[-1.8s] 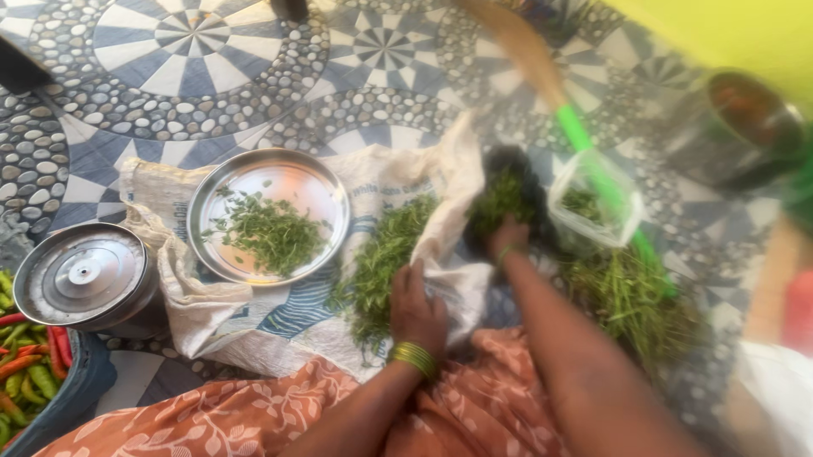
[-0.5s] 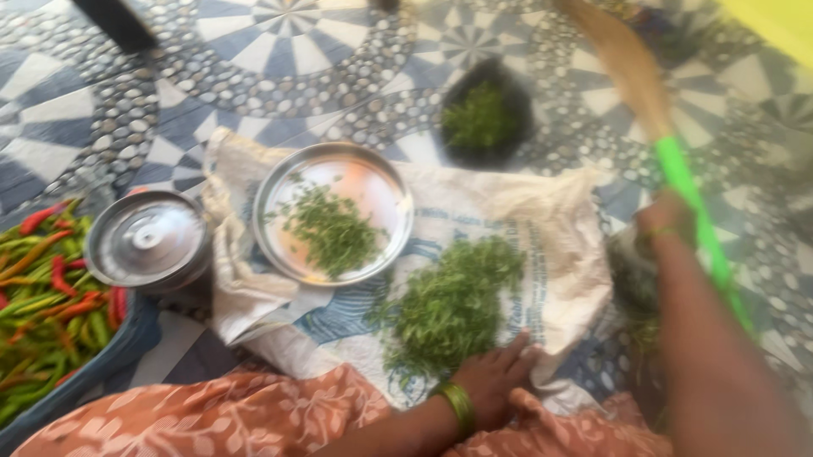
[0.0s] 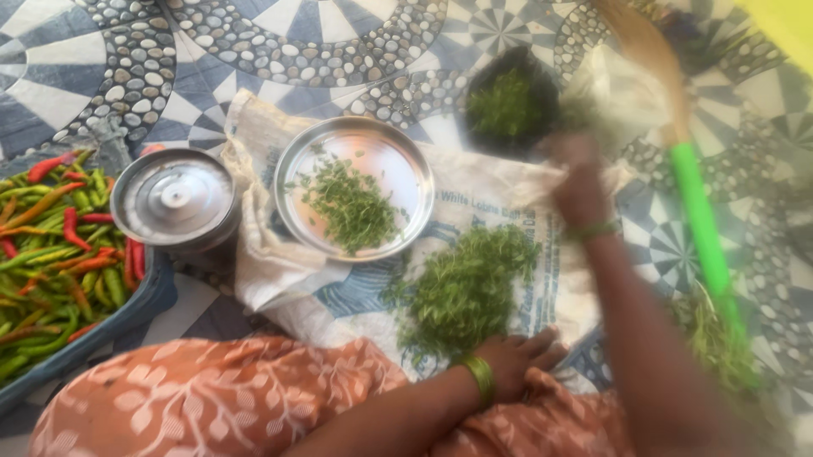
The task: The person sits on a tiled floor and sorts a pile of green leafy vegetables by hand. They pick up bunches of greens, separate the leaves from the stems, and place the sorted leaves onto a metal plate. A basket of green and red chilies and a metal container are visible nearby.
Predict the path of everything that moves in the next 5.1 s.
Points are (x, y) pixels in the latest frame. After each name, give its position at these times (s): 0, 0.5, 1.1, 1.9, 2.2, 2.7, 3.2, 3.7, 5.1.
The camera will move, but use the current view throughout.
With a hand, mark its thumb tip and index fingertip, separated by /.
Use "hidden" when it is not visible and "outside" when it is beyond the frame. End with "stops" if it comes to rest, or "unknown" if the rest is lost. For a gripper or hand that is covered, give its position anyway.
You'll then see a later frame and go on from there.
clear plastic bag of greens: (607, 102) (624, 117) stops
pile of leafy greens: (465, 292) (485, 324) (494, 293) (492, 314) (488, 318) (493, 333) (487, 339) (487, 333) (488, 327)
left hand: (553, 396)/(565, 353) (439, 330)/(439, 320) (441, 330)/(445, 314) (419, 263)/(427, 263) (426, 265)/(425, 272) (481, 295)/(489, 255) (477, 278)/(478, 266) (470, 278)/(465, 258) (464, 266)/(459, 267)
right hand: (547, 168)/(548, 150) (531, 277)/(526, 269) (534, 315)/(534, 282) (574, 257)/(579, 260) (569, 261)/(571, 258) (528, 280)/(525, 277) (516, 276)/(518, 259) (524, 270)/(522, 262) (518, 285)/(518, 268)

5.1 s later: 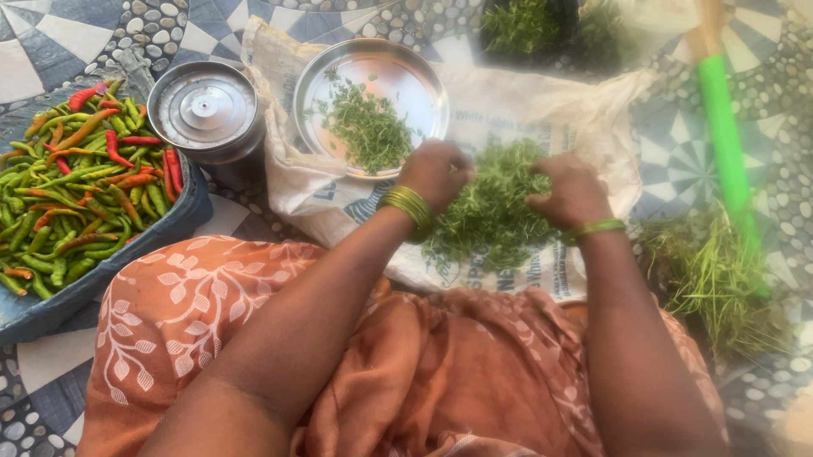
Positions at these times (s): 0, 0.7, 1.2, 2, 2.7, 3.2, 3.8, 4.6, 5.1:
pile of leafy greens: (495, 208) (491, 214) (491, 214) (491, 214) (488, 220) (482, 209) (502, 198) (518, 179) (513, 191)
small bunch of leafy sprigs: hidden hidden hidden hidden hidden hidden hidden (595, 114) (596, 132)
left hand: (472, 172)/(466, 174) (431, 144)/(429, 149) (472, 165)/(474, 158) (481, 180)/(470, 182) (440, 178)/(439, 183) (467, 161)/(464, 153) (440, 218)/(446, 182) (514, 128)/(509, 122) (494, 136)/(502, 124)
right hand: (521, 191)/(522, 175) (528, 172)/(524, 185) (501, 167)/(485, 173) (492, 165)/(482, 170) (494, 156)/(498, 151) (458, 131)/(454, 123) (695, 197)/(721, 182) (598, 121)/(612, 107) (613, 114)/(611, 117)

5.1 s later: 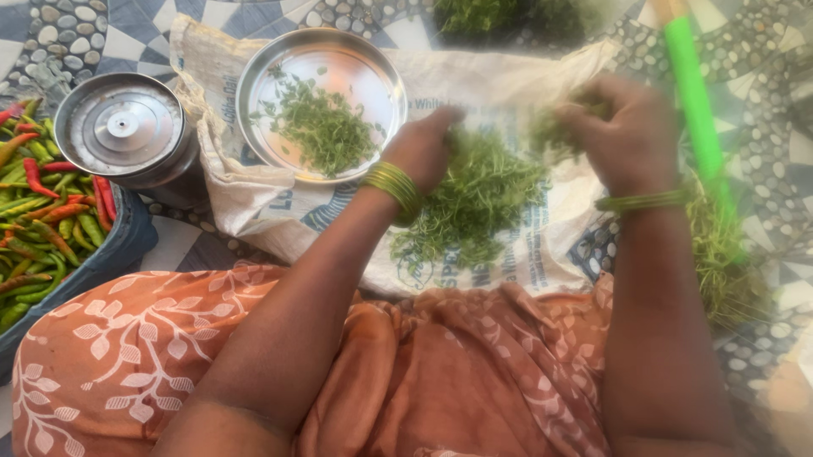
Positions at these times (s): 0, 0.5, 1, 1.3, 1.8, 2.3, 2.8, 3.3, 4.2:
pile of leafy greens: (474, 198) (471, 195) (467, 201) (468, 200) (467, 201) (440, 213) stops
small bunch of leafy sprigs: (554, 129) (537, 138) (535, 128) (530, 142) (498, 148) (491, 146) (495, 142) (458, 144) (476, 155)
left hand: (454, 138)/(461, 124) (447, 140)/(453, 132) (475, 176)/(479, 167) (467, 168)/(472, 168) (462, 175)/(463, 171) (481, 145)/(483, 147) (471, 134)/(473, 144) (456, 121)/(460, 123) (473, 159)/(474, 153)
right hand: (569, 111)/(567, 113) (558, 120)/(560, 120) (548, 117)/(549, 114) (549, 133)/(546, 126) (508, 151)/(506, 148) (510, 149)/(506, 144) (513, 143)/(514, 140) (470, 146)/(464, 135) (477, 146)/(481, 144)

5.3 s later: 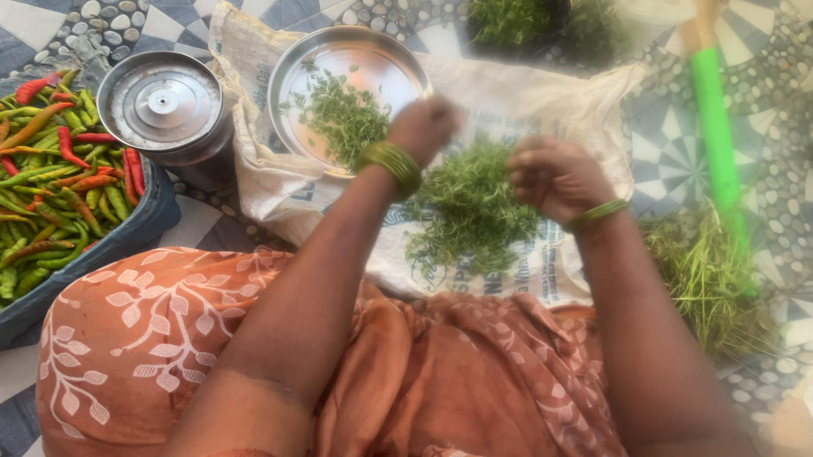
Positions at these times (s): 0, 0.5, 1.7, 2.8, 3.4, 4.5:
left hand: (467, 137)/(459, 147) (452, 177)/(442, 185) (486, 139)/(485, 147) (506, 162)/(507, 163) (465, 190)/(447, 197) (500, 129)/(497, 139)
right hand: (519, 155)/(523, 158) (498, 199)/(496, 194) (514, 152)/(509, 155) (504, 162)/(512, 170) (476, 187)/(486, 190) (538, 158)/(542, 172)

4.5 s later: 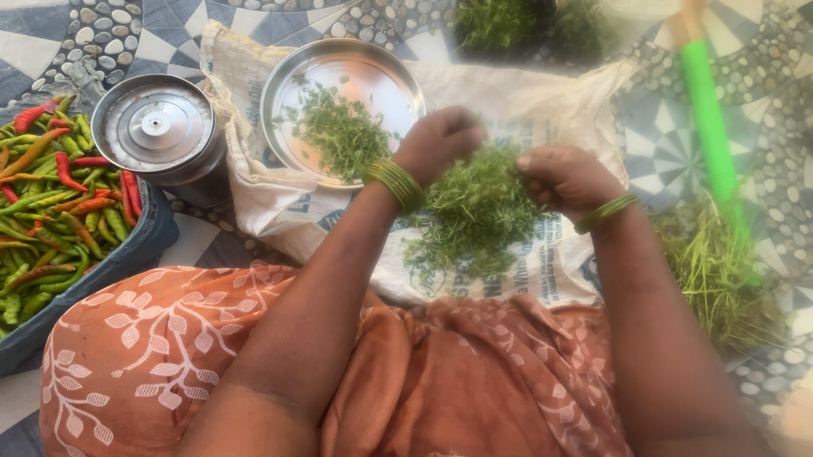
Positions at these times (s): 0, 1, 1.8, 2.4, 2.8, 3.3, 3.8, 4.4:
small bunch of leafy sprigs: hidden hidden hidden hidden hidden hidden (546, 146) (569, 135)
left hand: (481, 133)/(479, 143) (499, 178)/(498, 173) (486, 153)/(484, 158) (411, 118)/(408, 117) (331, 66)/(326, 66) (459, 190)/(458, 144) (459, 139)/(451, 149) (471, 109)/(483, 100)
right hand: (522, 159)/(527, 173) (517, 150)/(523, 159) (505, 148)/(499, 151) (498, 130)/(506, 132) (388, 78)/(387, 79) (488, 228)/(501, 181) (542, 156)/(543, 162) (592, 127)/(587, 126)

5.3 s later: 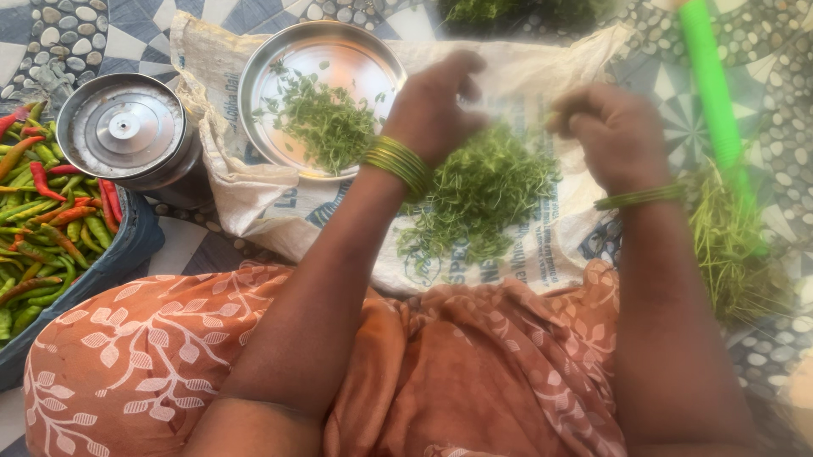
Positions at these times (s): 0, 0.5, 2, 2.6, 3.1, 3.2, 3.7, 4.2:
small bunch of leafy sprigs: (550, 122) (530, 138) hidden (502, 125) (504, 121) (488, 125) hidden hidden
left hand: (478, 109)/(480, 71) (521, 160)/(527, 145) (481, 117)/(477, 127) (487, 124)/(490, 126) (492, 132)/(494, 129) (492, 127)/(484, 126) (404, 78)/(401, 72) (308, 23)/(303, 24)
right hand: (572, 114)/(557, 109) (542, 128)/(541, 126) (590, 119)/(587, 110) (506, 135)/(510, 113) (498, 138)/(499, 116) (493, 138)/(491, 128) (556, 108)/(557, 115) (386, 60)/(383, 59)

